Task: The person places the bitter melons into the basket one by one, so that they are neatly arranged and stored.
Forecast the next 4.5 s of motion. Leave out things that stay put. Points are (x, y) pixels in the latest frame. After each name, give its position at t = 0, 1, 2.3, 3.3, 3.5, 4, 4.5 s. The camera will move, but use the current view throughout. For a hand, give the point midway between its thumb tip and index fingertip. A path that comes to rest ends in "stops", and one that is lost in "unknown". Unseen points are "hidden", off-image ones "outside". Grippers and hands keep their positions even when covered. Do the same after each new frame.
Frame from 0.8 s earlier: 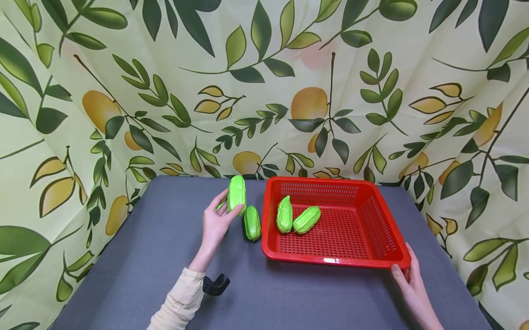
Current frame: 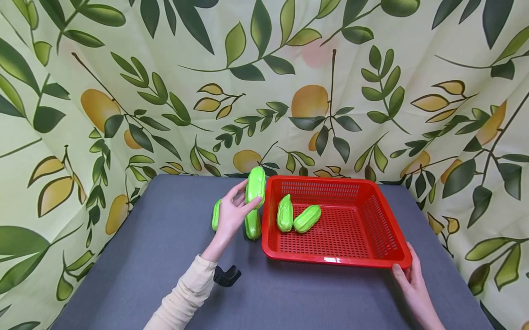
green bitter melon: (255, 187) (274, 172) (313, 169) (329, 193) (334, 204) (335, 217) (329, 214)
left hand: (256, 190) (276, 173) (315, 170) (334, 195) (338, 207) (339, 219) (334, 217)

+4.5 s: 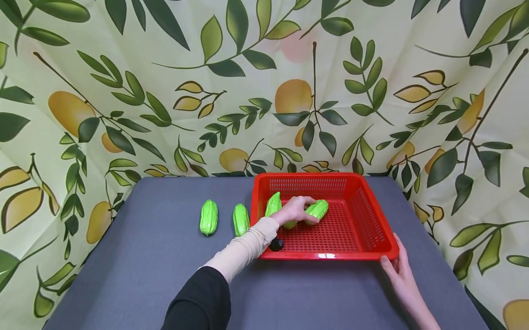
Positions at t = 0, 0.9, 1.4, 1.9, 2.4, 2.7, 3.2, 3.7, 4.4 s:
left hand: (322, 213) (315, 220) (313, 220) (320, 198) (313, 181) (298, 180) (281, 183) (265, 186) (237, 193)

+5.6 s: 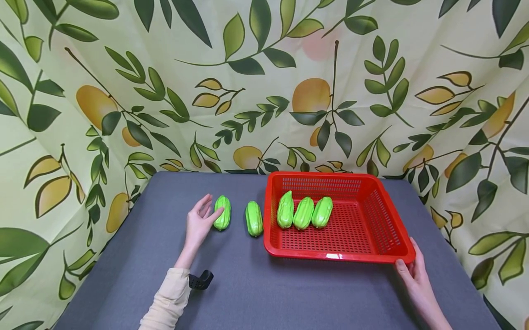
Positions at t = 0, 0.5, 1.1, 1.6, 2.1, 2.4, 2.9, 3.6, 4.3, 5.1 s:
green bitter melon: (222, 213) (222, 213) (222, 212) (222, 212) (220, 209) (220, 206) (223, 197) (239, 187) (253, 184) (273, 177)
left hand: (216, 203) (218, 213) (220, 216) (222, 216) (220, 213) (220, 210) (222, 202) (239, 191) (254, 187) (275, 178)

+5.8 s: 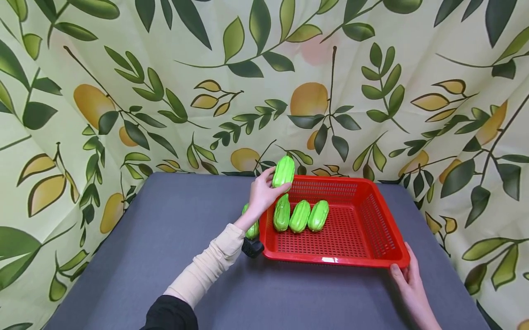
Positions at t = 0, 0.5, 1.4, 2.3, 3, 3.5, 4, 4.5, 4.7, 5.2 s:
green bitter melon: (283, 174) (295, 172) (319, 172) (337, 185) (343, 197) (342, 206) (344, 210) (340, 214) stops
left hand: (286, 175) (298, 173) (324, 173) (343, 187) (348, 201) (348, 207) (351, 214) (346, 219) stops

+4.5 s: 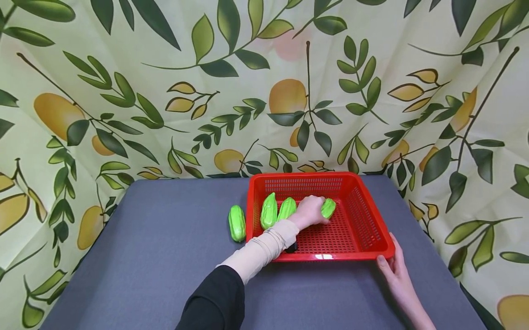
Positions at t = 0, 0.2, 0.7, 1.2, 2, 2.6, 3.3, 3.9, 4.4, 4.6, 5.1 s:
left hand: (332, 215) (331, 215) (330, 213) (336, 206) (313, 186) (294, 183) (256, 185) (231, 197) (226, 215) (226, 216) (234, 223)

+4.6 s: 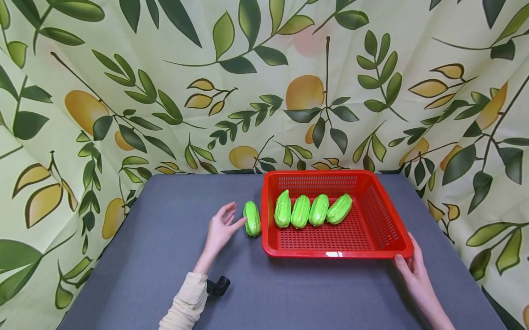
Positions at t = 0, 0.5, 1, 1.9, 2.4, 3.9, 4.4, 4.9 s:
green bitter melon: (252, 218) (252, 218) (252, 218) (251, 216) (246, 214) (250, 191) (263, 187) (278, 183)
left hand: (242, 212) (249, 219) (252, 222) (254, 220) (249, 218) (251, 192) (265, 188) (280, 183)

